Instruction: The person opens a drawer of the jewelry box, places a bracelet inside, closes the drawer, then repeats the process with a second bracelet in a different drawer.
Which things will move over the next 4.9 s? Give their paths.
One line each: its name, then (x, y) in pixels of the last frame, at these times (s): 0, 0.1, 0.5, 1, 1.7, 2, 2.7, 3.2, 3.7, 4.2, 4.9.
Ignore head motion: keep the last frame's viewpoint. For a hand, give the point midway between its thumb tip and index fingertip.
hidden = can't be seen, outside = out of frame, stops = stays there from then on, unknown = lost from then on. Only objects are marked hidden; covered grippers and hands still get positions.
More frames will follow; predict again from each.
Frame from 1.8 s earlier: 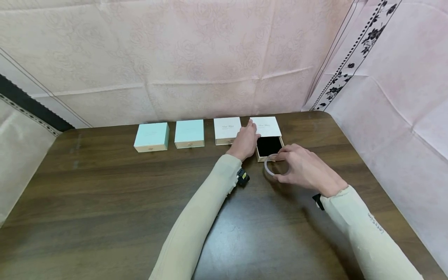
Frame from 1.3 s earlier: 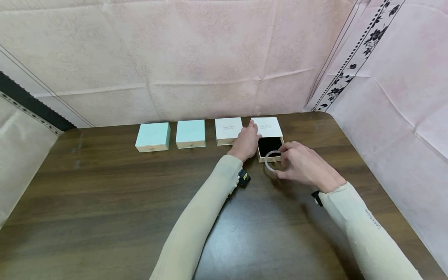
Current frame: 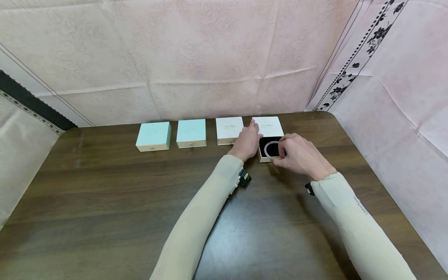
right hand: (278, 160) (278, 160) (276, 158) (272, 157) (270, 155) (270, 155) (273, 152) (277, 154) (276, 162) (275, 164) (278, 163)

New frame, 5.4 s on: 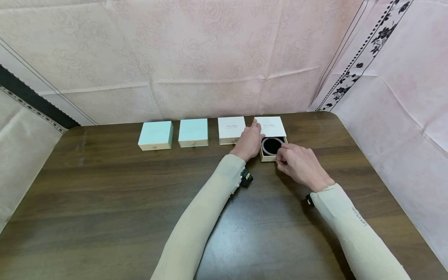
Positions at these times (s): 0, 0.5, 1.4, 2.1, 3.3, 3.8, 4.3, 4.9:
right hand: (280, 162) (280, 161) (279, 160) (278, 158) (277, 156) stops

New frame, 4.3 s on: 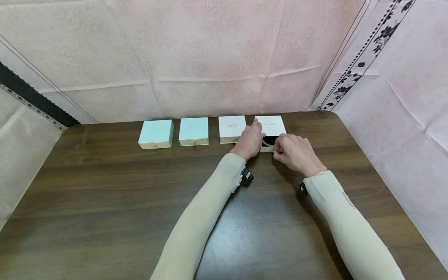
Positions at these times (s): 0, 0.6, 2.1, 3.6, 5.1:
right hand: (277, 153) (277, 152) (276, 148) (275, 144) (275, 139)

